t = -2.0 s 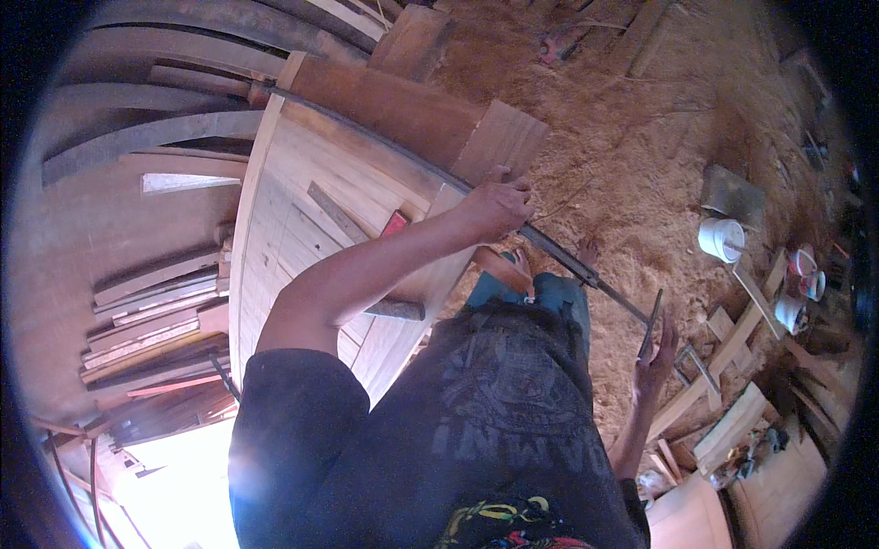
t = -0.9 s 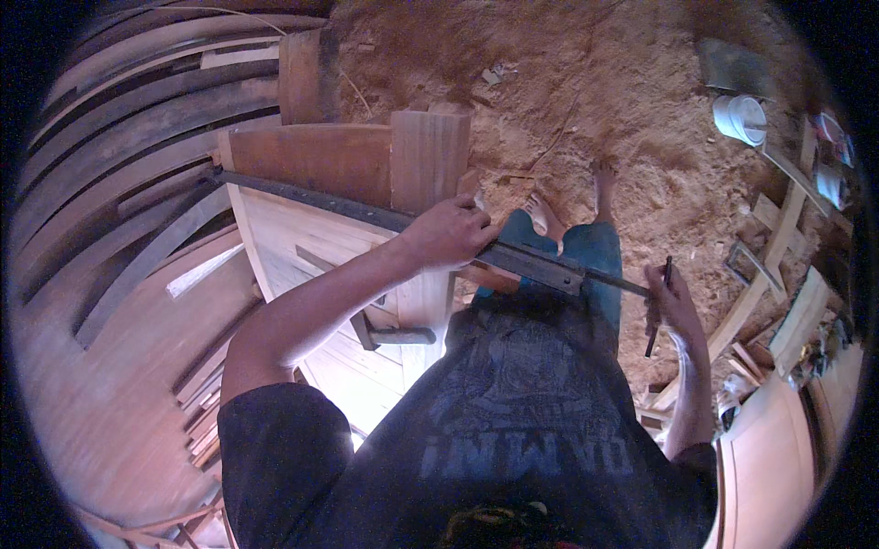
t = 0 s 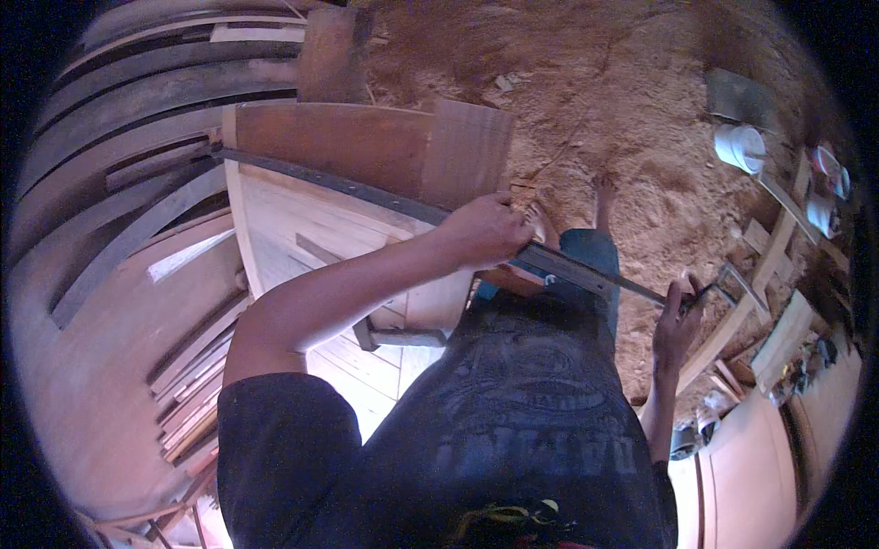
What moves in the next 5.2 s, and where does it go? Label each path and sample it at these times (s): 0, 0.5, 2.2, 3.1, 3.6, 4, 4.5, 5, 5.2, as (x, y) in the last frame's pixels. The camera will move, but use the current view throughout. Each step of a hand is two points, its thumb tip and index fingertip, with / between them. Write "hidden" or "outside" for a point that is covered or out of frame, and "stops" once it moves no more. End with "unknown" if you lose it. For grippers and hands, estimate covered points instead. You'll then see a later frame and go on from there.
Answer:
long metal bar clamp: (437, 217) (434, 220) (434, 220) (463, 280) (475, 271) (472, 246) (453, 228) stops
try square with red handle: (330, 255) (330, 255) (330, 255) (330, 255) (330, 255) (330, 255) (330, 255) (371, 303) (364, 317)
left hand: (509, 247)/(510, 236) (513, 256)/(516, 243) (543, 258)/(537, 242) (690, 295)/(681, 292) (701, 277)/(707, 289) (669, 287)/(679, 272) (424, 280)/(385, 285) (404, 273)/(388, 270) (405, 278)/(383, 281)
right hand: (675, 276)/(682, 277) (666, 284)/(667, 298) (686, 283)/(690, 302) (645, 239)/(648, 228) (649, 240)/(655, 234) (631, 264)/(632, 264) (735, 132)/(739, 138) (716, 135)/(720, 141) (704, 85)/(710, 92)

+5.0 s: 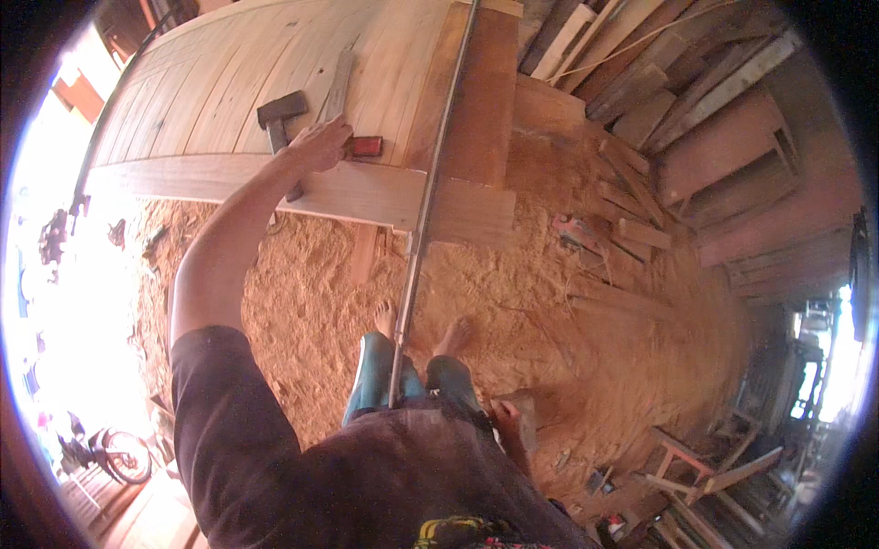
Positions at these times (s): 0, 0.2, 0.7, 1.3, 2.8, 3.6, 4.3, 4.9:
try square with red handle: (338, 126) (334, 122) (335, 169) (385, 191) (465, 221) (472, 159) (456, 34) (476, 41)
left hand: (339, 151)/(342, 134) (341, 153)/(339, 132) (333, 138)/(327, 134) (391, 188)/(385, 189) (446, 221)/(442, 218) (449, 165)/(447, 162) (454, 29)/(442, 31) (471, 42)/(456, 44)
right hand: (495, 402)/(491, 406) (528, 386)/(523, 392) (552, 366)/(546, 372) (546, 357)/(547, 355) (535, 359)/(530, 362) (535, 297)/(527, 300) (565, 246)/(557, 249) (574, 248)/(565, 253)

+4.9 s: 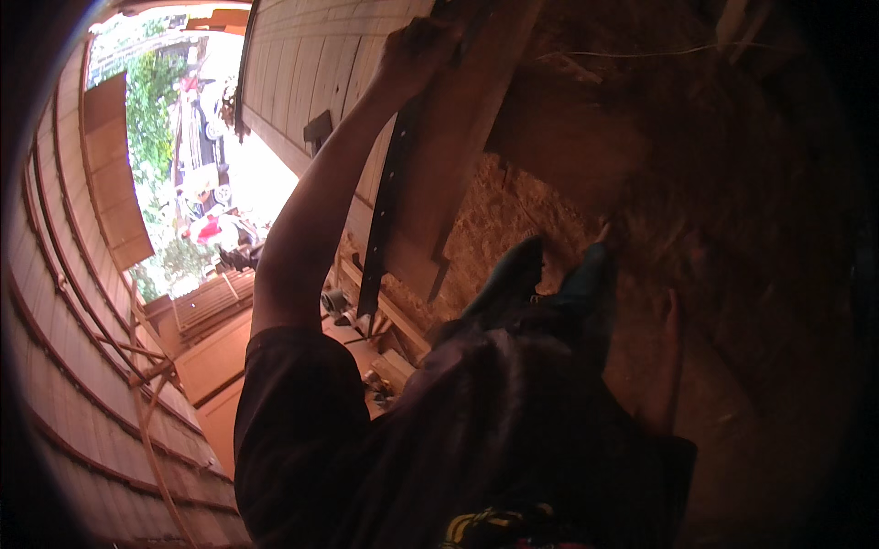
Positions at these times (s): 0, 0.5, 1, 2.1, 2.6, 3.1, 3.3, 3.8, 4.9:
long metal bar clamp: (391, 172) (391, 172) (391, 172) (391, 172) (391, 172) (427, 234) (407, 235) (414, 232) (422, 228)
try square with red handle: (446, 41) (373, 221) (396, 212) (380, 147) (379, 135) stops
left hand: (451, 38)/(447, 37) (359, 228)/(365, 223) (380, 222)/(384, 217) (366, 172)/(364, 166) (379, 175)/(367, 151) (406, 323)/(406, 302) (409, 313)/(410, 301) (415, 289)/(423, 278) (392, 228)/(426, 256)
right hand: (669, 293)/(663, 289) (649, 277)/(647, 284) (571, 331)/(571, 333) (565, 370)/(562, 372) (486, 347)/(494, 345) (430, 312)/(434, 307) (411, 311)/(422, 316) (400, 321)/(414, 324) (406, 304)/(401, 297)

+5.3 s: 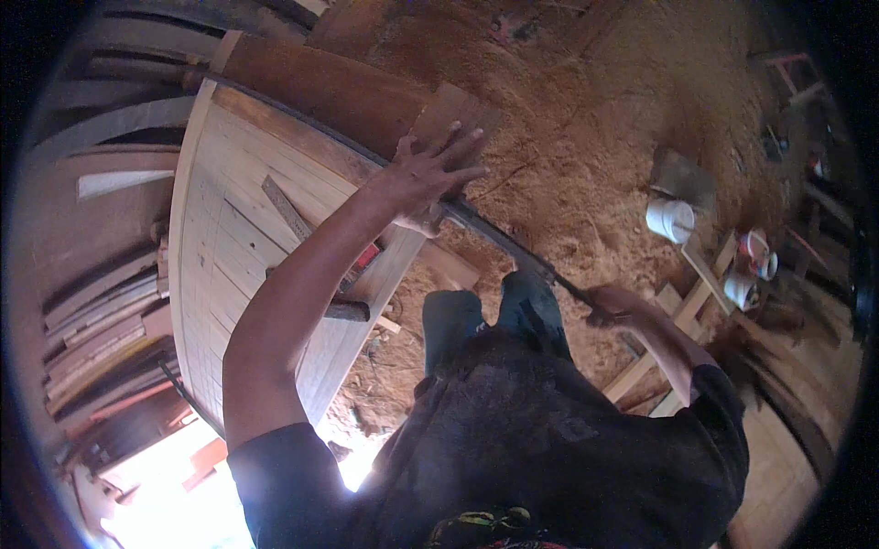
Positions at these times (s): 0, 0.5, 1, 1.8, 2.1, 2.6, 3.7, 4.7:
long metal bar clamp: (442, 200) (440, 201) (454, 216) (440, 192) (438, 196) (437, 197) (439, 204) (445, 204)
small flat wooden block: hidden hidden hidden (449, 223) (477, 237) (434, 289) (354, 239) (354, 239)
left hand: (426, 236)/(484, 167) (428, 212)/(484, 157) (420, 213)/(481, 158) (428, 217)/(480, 163) (441, 223)/(481, 167) (452, 220)/(487, 166) (439, 222)/(466, 171) (431, 220)/(460, 178)
right hand: (578, 292)/(575, 293) (631, 255)/(631, 252) (640, 306)/(622, 298) (447, 195)/(443, 185) (487, 236)/(481, 238) (466, 305)/(462, 288) (635, 324)/(607, 316) (648, 327)/(620, 304)

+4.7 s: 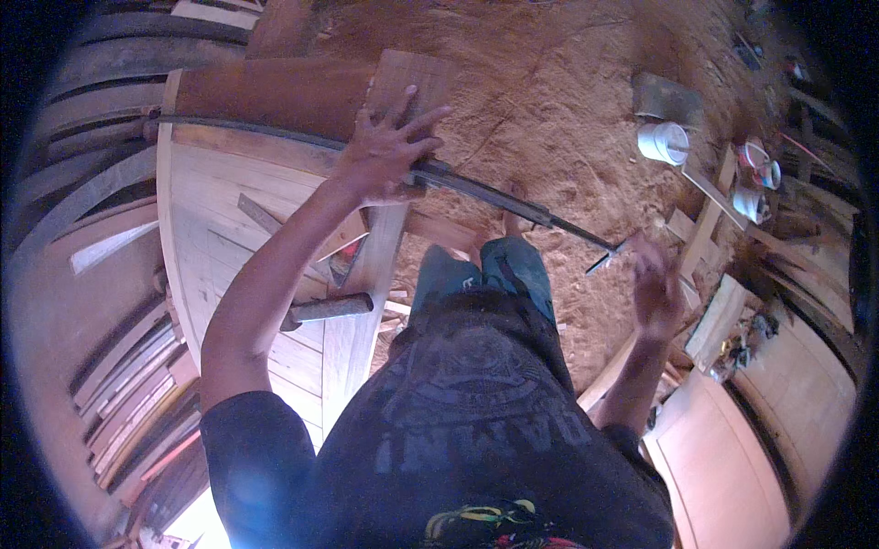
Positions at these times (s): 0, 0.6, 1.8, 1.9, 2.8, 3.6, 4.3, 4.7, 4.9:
long metal bar clamp: (415, 166) (422, 168) (424, 171) (383, 160) (376, 178) (358, 179) (359, 192) (390, 177) (398, 164)
left hand: (418, 192)/(437, 143) (416, 191)/(444, 149) (433, 193)/(449, 158) (448, 195)/(457, 172) (451, 202)/(453, 194) (442, 206)/(452, 194) (440, 215)/(452, 198) (465, 210)/(465, 202) (479, 192)/(484, 173)
right hand: (668, 263)/(634, 243) (601, 258)/(609, 248) (617, 225)/(608, 250) (610, 240)/(615, 238) (603, 244)/(594, 257) (609, 241)/(611, 240) (598, 250)/(591, 266) (612, 243)/(607, 260) (611, 228)/(602, 247)

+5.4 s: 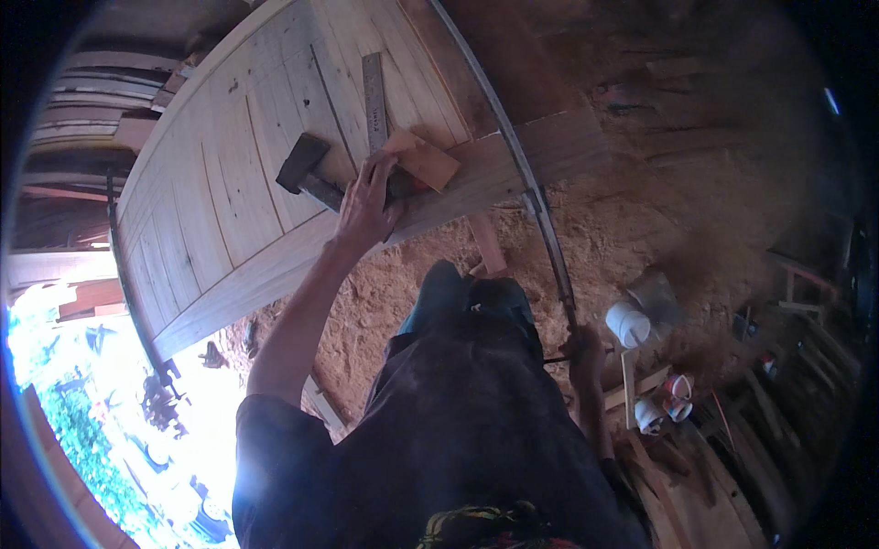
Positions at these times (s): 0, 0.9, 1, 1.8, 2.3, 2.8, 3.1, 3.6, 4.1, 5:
long metal bar clamp: (526, 172) (515, 169) (522, 175) (522, 175) (522, 175) (522, 175) (522, 175) (522, 175) (549, 196) (533, 189)
try square with red handle: (378, 154) (316, 164) (323, 201) (499, 167) (499, 165) (488, 164) (426, 147) (439, 172) stops
left hand: (405, 202)/(398, 157) (333, 173)/(314, 155) (321, 178)/(302, 173) (488, 168)/(481, 173) (489, 169)/(479, 175) (479, 163)/(463, 164) (433, 152)/(411, 138) (467, 205)/(444, 176) (568, 350)/(557, 339) (549, 347)/(536, 322)
right hand: (589, 322)/(573, 328) (602, 339)/(584, 335) (608, 331)/(595, 332) (633, 301)/(628, 301) (641, 281)/(638, 291) (626, 289)/(623, 297) (636, 298)/(632, 306) (619, 297)/(612, 299) (582, 312)/(575, 314) (588, 301)/(585, 295)

